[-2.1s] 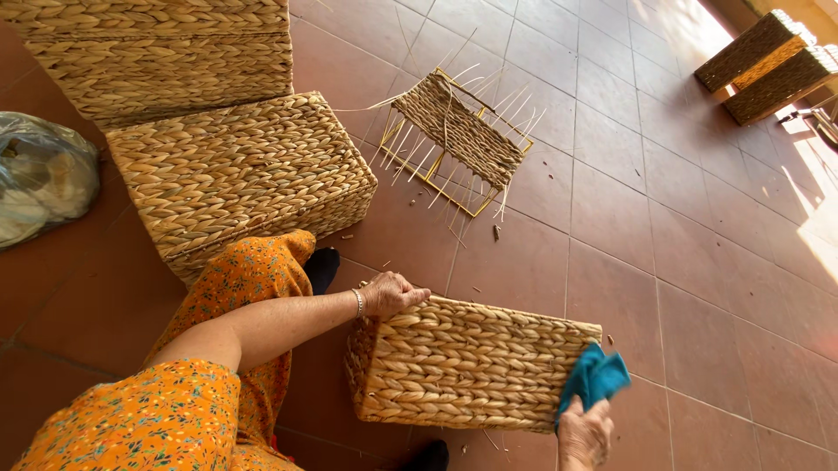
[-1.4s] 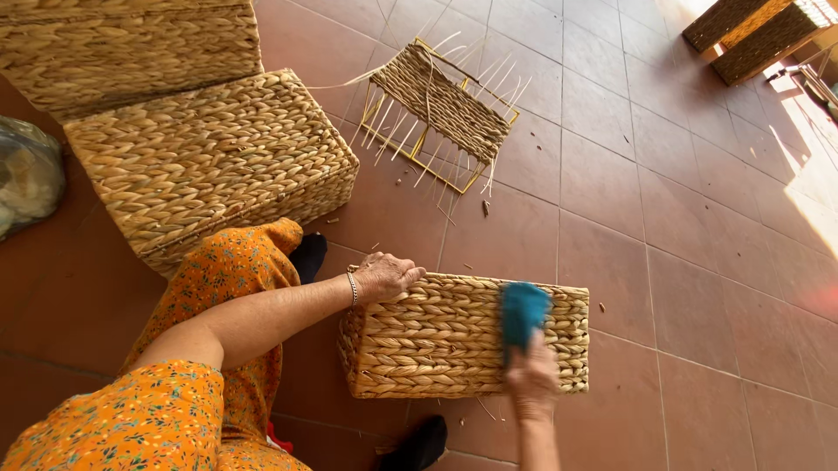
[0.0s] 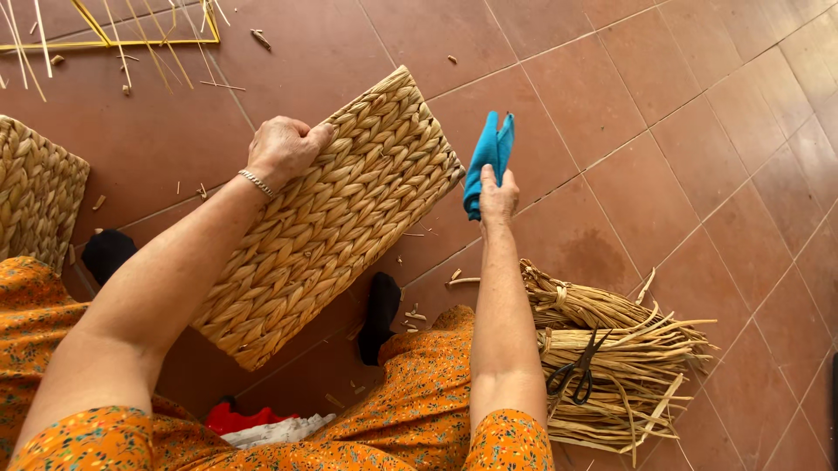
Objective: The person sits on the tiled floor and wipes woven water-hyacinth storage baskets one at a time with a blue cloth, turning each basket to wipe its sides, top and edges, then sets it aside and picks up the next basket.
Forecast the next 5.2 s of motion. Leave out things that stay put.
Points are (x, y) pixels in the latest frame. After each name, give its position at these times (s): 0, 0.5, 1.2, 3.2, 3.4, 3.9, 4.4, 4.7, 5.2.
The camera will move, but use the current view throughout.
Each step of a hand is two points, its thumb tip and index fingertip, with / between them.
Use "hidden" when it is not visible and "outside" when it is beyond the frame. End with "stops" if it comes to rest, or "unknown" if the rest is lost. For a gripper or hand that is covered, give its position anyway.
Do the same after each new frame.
blue cloth: (488, 160) (488, 129) (419, 78) (323, 110) (350, 115) (310, 108) (107, 249) (415, 93) (216, 142)
woven water-hyacinth basket: (327, 220) (320, 155) (268, 206) hidden hidden hidden hidden (252, 199) (249, 200)
left hand: (333, 125)/(322, 147) (262, 124)/(272, 138) (131, 139)/(157, 160) unknown
right hand: (486, 160)/(492, 163) (499, 146)/(496, 126) (404, 116)/(430, 86) (303, 167)/(337, 126) (318, 171)/(350, 150) (322, 168)/(348, 129) (212, 292)/(189, 249) (404, 125)/(427, 99) (291, 197)/(282, 143)

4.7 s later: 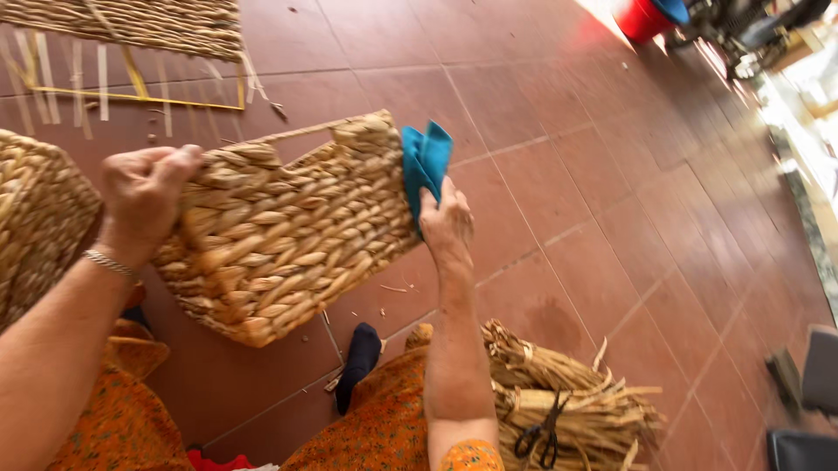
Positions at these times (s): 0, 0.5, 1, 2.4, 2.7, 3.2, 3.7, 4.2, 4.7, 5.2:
blue cloth: (426, 164) (280, 179) (254, 211) (399, 189) (388, 195) (400, 213) (359, 208) (378, 183) (219, 234) (380, 188)
woven water-hyacinth basket: (288, 229) (291, 227) (290, 204) (260, 256) (229, 231) (243, 271) (295, 247) (273, 247) (247, 233) (237, 252)
left hand: (187, 148)/(199, 168) (216, 137)/(217, 164) (187, 123)/(199, 151) (212, 155)/(221, 141) (330, 129)/(304, 129) (354, 165)/(318, 171) (280, 173)/(276, 173) (219, 173)/(216, 191) (139, 157)/(151, 175) (170, 181)/(168, 195)
right hand: (415, 185)/(434, 169) (328, 228)/(332, 185) (302, 268)/(312, 220) (411, 202)/(406, 193) (399, 207)/(388, 201) (405, 217)/(398, 209) (371, 239)/(381, 204) (380, 212)/(399, 192) (262, 275)/(266, 235) (366, 207)/(387, 193)

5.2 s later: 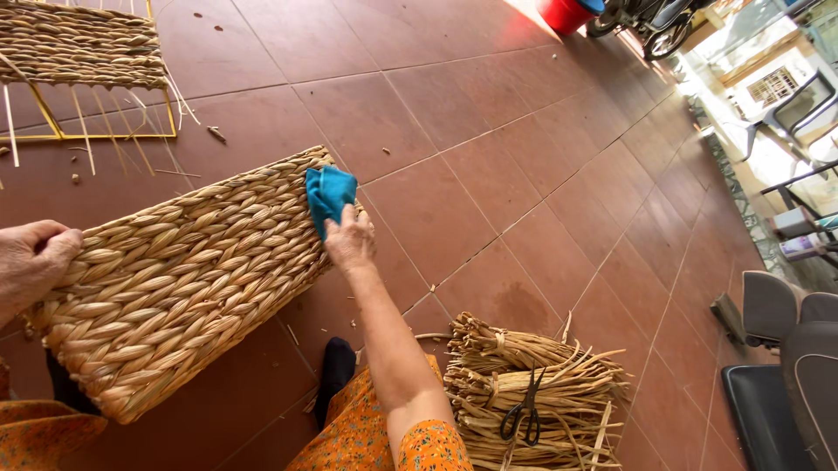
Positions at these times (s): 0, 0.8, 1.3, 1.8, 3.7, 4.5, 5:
blue cloth: (330, 196) (344, 194) (242, 204) (251, 216) (422, 216) (412, 233) (425, 206)
woven water-hyacinth basket: (183, 281) (216, 271) (222, 256) (233, 264) (318, 219) (281, 190) (291, 204)
left hand: (96, 216)/(95, 231) (112, 218)/(95, 239) (105, 228)/(96, 232) (102, 282)/(97, 274) (336, 285)/(346, 201) (270, 228)/(235, 158) (243, 202)/(205, 148)
right hand: (318, 217)/(338, 201) (330, 213)/(345, 202) (283, 239)/(279, 209) (264, 266)/(271, 233) (406, 228)/(431, 207) (423, 227)/(403, 227) (431, 209)/(409, 206)

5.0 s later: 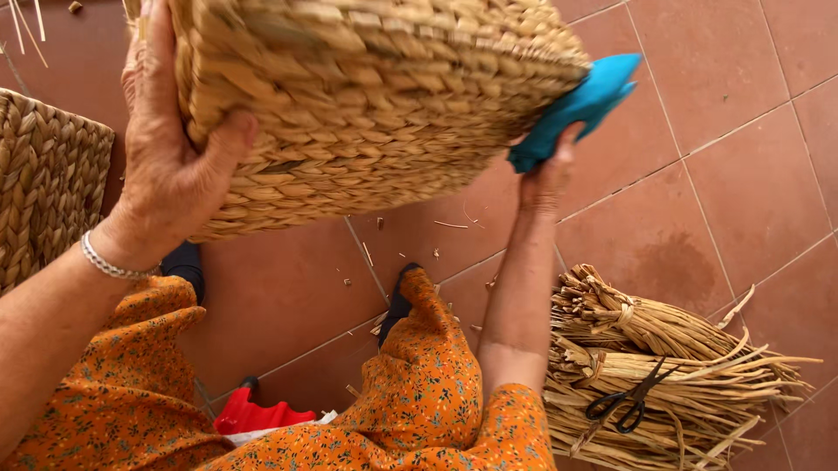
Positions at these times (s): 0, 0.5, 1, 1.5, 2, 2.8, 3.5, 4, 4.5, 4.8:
blue cloth: (579, 109) (663, 99) (622, 211) (602, 159) (583, 125) (429, 70) (68, 92) outside (166, 2) outside
woven water-hyacinth basket: (354, 105) (461, 149) (448, 151) (487, 63) (439, 7) stops
woven water-hyacinth basket: (46, 181) (46, 181) (46, 181) (46, 181) (46, 181) outside outside outside (11, 221) (23, 89)
left hand: (250, 122)/(163, 19) (326, 74)/(340, 73) (330, 245)/(307, 204) (372, 59)/(344, 28) (179, 223)/(175, 200) outside (2, 342)/outside outside/(34, 358) outside outside
right hand: (587, 117)/(552, 104) (652, 110)/(670, 107) (626, 214)/(624, 206) (624, 160)/(617, 152) (588, 121)/(585, 116) (431, 73)/(438, 47) (69, 96)/(90, 90) (7, 34)/(28, 19) outside/(186, 4) outside

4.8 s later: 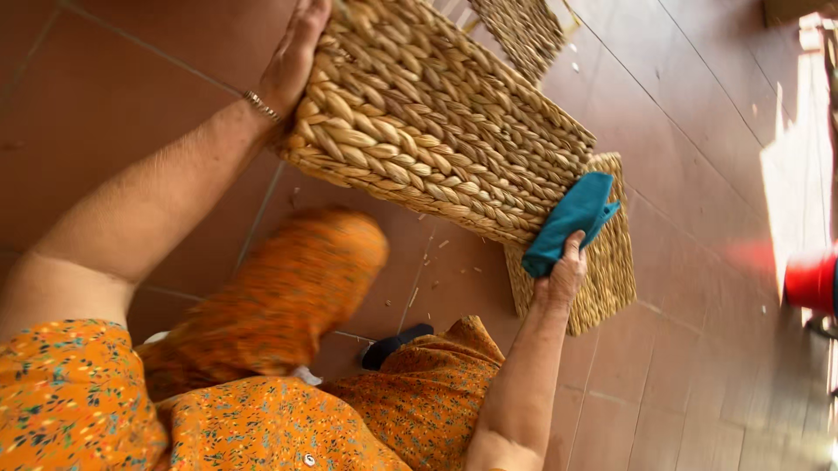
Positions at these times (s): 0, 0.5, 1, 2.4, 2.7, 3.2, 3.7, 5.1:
blue cloth: (572, 222) (564, 334) (369, 252) (371, 266) (524, 300) (367, 265) (505, 300) (546, 332)
woven water-hyacinth basket: (432, 124) (465, 259) (460, 292) (451, 293) (455, 294) (450, 313) (441, 299) (447, 292)
left hand: outside (398, 181)/(380, 167) (368, 209)/(372, 192) (371, 205)/(372, 191) (375, 215)/(360, 192) (372, 255)/(371, 222) (359, 223)/(348, 201) (359, 218)/(352, 202)
right hand: (582, 232)/(573, 220) (565, 340)/(560, 337) (392, 301)/(396, 273) (379, 312)/(390, 285) (509, 326)/(529, 311) (385, 315)/(388, 287) (484, 326)/(503, 314) (539, 333)/(554, 329)

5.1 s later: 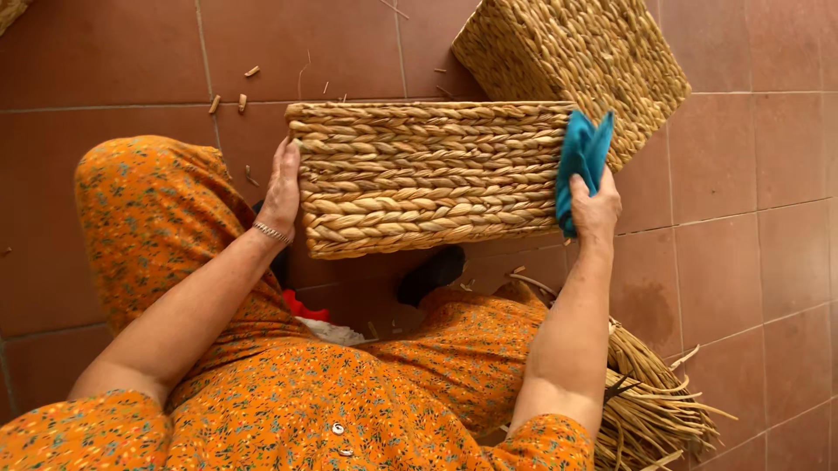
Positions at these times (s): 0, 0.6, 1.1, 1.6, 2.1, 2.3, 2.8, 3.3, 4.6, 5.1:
blue cloth: (583, 167) (619, 158) (527, 148) (554, 153) (620, 130) (624, 117) (396, 169) (505, 129) (642, 139) (505, 108)
woven water-hyacinth basket: (432, 177) (411, 154) (455, 139) (417, 135) (433, 143) (457, 146) (476, 157) (464, 170) (479, 149) (489, 140)
left hand: (290, 143)/(291, 133) (275, 168)/(288, 152) (318, 123)/(306, 105) (373, 19)/(363, 17) (311, 17)/(313, 46) (363, 53)/(362, 82) (389, 76)/(388, 106) (414, 89)/(410, 110) (437, 83)/(422, 112) (424, 79)/(404, 108)
right hand: (573, 173)/(592, 160) (633, 159)/(627, 154) (528, 169)/(550, 124) (562, 167)/(581, 140) (625, 144)/(614, 138) (627, 132)/(641, 115) (433, 219)/(443, 185) (489, 192)/(512, 160) (625, 150)/(655, 155) (510, 160)/(542, 124)

